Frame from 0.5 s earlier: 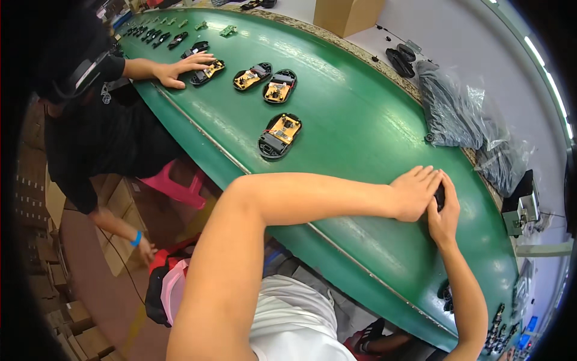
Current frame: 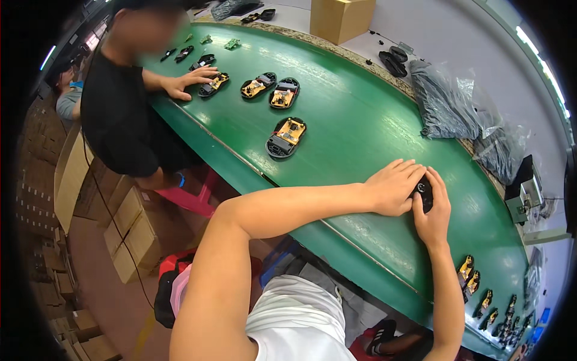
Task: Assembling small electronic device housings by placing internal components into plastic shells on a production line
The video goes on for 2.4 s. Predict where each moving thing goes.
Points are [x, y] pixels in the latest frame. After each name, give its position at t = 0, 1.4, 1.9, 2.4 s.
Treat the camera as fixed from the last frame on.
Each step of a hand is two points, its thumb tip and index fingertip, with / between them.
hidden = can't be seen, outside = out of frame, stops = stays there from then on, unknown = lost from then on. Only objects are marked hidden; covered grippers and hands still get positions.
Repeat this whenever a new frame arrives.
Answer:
bunch of black plastic parts: [423, 192] [434, 203] stops
left hand: [411, 200]/[422, 167] [417, 182]/[438, 169] [427, 124]/[435, 109] [420, 108]/[425, 96]
right hand: [418, 194]/[427, 171] outside outside outside

